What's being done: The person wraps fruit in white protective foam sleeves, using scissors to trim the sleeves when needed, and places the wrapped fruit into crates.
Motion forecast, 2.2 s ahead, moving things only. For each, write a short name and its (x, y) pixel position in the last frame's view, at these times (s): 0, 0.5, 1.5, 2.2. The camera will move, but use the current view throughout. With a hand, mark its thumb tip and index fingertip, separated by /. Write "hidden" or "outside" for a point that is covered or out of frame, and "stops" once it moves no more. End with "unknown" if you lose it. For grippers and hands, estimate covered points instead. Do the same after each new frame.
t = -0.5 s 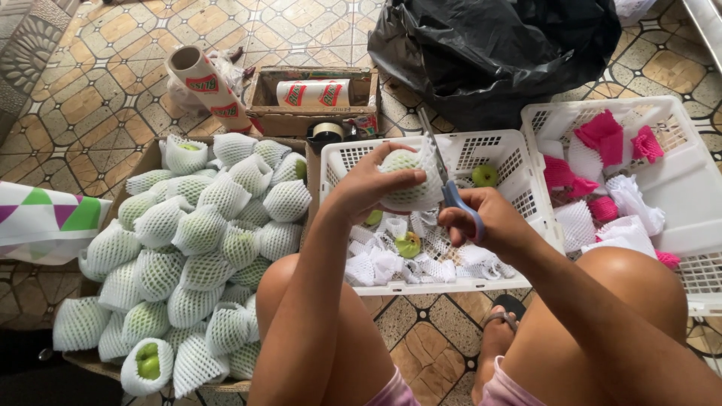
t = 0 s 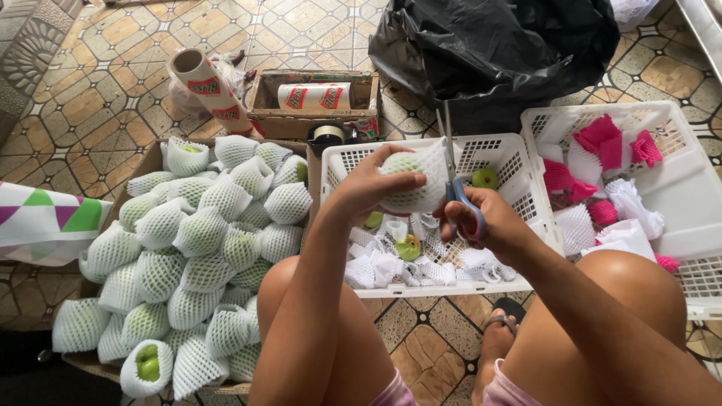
green fruit in white foam sleeve: (411, 180) (378, 147) (388, 150) (383, 154)
blue-handled scissors: (452, 180) (441, 188) (432, 208) (431, 202)
left hand: (424, 175)/(414, 152) (374, 128)/(362, 124) (404, 153)/(379, 116) (387, 138)/(377, 123)
right hand: (438, 203)/(441, 217) (429, 232)/(431, 229) (419, 235)/(429, 247) (421, 229)/(430, 243)

